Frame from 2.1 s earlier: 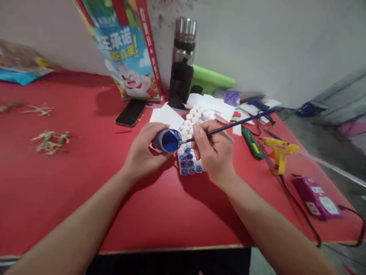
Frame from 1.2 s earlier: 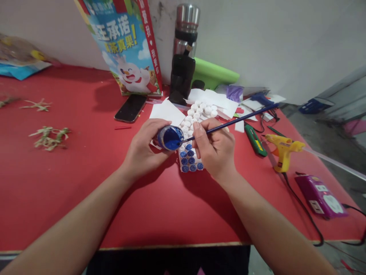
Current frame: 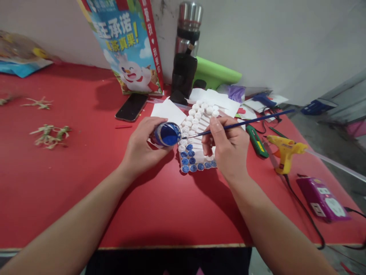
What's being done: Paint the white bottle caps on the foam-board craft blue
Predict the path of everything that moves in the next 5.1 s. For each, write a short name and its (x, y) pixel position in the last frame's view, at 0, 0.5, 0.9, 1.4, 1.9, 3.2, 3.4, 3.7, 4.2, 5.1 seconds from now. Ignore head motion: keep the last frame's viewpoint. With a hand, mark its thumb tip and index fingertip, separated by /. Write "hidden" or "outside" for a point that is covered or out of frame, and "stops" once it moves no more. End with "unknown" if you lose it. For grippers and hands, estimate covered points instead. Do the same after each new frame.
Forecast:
long blue paintbrush: (237, 125) (228, 134) (224, 137) (225, 135) (229, 134) (228, 135) (222, 136) (228, 132) (229, 130) (230, 129)
right hand: (209, 117)/(211, 136) (195, 133)/(199, 148) (191, 136)/(197, 151) (195, 134)/(199, 148) (199, 132)/(203, 146) (195, 135)/(199, 149) (191, 137)/(195, 150) (196, 134)/(201, 149) (199, 131)/(203, 146) (199, 131)/(204, 147)

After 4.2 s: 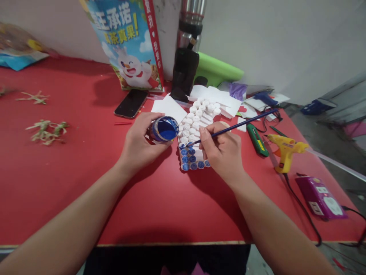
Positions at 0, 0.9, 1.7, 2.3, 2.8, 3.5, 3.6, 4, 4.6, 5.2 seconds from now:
long blue paintbrush: (231, 128) (232, 127) (233, 126) (230, 129) (228, 133) (230, 134) (226, 135) (226, 135) stops
right hand: (200, 129)/(205, 144) (200, 129)/(205, 145) (200, 129)/(206, 146) (198, 130)/(204, 146) (195, 132)/(199, 146) (195, 131)/(198, 143) (192, 133)/(195, 146) (193, 133)/(196, 145) (193, 134)/(199, 147) (193, 134)/(198, 148)

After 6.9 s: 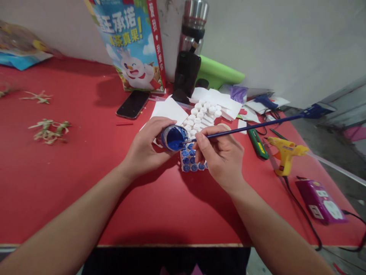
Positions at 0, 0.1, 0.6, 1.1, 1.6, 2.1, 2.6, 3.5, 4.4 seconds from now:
small jar of blue paint: (174, 137) (174, 138) (174, 137) (172, 136) (165, 129) stops
long blue paintbrush: (241, 129) (240, 128) (238, 129) (246, 129) (255, 126) (230, 131) (225, 134) (235, 128) (229, 127)
left hand: (179, 146)/(179, 127) (179, 146)/(179, 127) (180, 147)/(179, 127) (179, 146)/(177, 126) (174, 141)/(169, 119) stops
right hand: (195, 135)/(200, 143) (195, 136)/(199, 143) (194, 135)/(198, 142) (199, 133)/(202, 140) (206, 131)/(207, 137) (193, 138)/(196, 145) (188, 141)/(191, 147) (197, 135)/(200, 141) (196, 135)/(200, 141)

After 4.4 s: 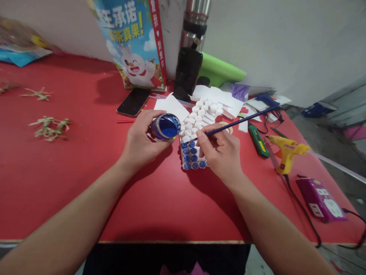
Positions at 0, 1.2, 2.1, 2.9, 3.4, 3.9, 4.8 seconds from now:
long blue paintbrush: (232, 125) (237, 123) (234, 123) (227, 131) (266, 118) (267, 114) (288, 115)
right hand: (198, 133)/(201, 139) (200, 132)/(203, 139) (200, 132)/(202, 141) (191, 138)/(191, 145) (220, 119)/(220, 126) (231, 106)/(230, 115) (263, 103)/(258, 108)

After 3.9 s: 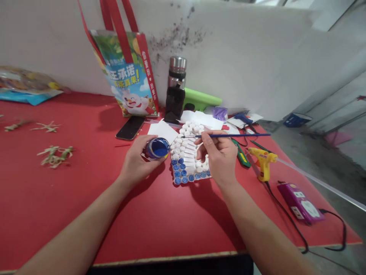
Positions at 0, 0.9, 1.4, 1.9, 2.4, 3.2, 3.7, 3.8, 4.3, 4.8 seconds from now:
small jar of blue paint: (157, 149) (155, 145) (156, 146) (161, 149) (159, 149) (167, 159) (169, 163) stops
long blue paintbrush: (226, 135) (243, 134) (239, 135) (241, 133) (237, 103) (223, 127) (219, 133) (217, 134) (206, 135) (200, 135)
left hand: (166, 154)/(159, 139) (167, 154)/(156, 137) (168, 155)/(157, 137) (170, 158)/(162, 141) (168, 156)/(160, 138) (174, 174)/(171, 151) (173, 176)/(175, 153) stops
right hand: (202, 131)/(204, 136) (224, 127)/(225, 130) (230, 127)/(228, 135) (235, 124)/(232, 132) (197, 111)/(203, 125) (200, 127)/(202, 133) (188, 144)/(190, 151) (185, 148)/(187, 153) (182, 149)/(184, 157) (179, 150)/(182, 159)

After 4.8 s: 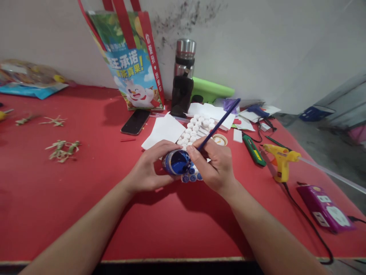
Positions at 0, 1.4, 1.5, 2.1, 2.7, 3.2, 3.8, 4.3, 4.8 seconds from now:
small jar of blue paint: (177, 163) (172, 153) (170, 149) (166, 146) stops
long blue paintbrush: (213, 131) (255, 120) (249, 120) (241, 145) (220, 151) (219, 152) (223, 150) stops
left hand: (180, 176)/(185, 151) (181, 167)/(176, 145) (178, 163)/(172, 141) (176, 157)/(168, 137) stops
right hand: (188, 148)/(191, 158) (219, 123)/(220, 134) (219, 123)/(218, 131) (209, 142)/(208, 148) (192, 151)/(192, 156) (191, 151)/(192, 157) (196, 149)/(197, 155) (195, 150)/(196, 155) (197, 148)/(199, 154)

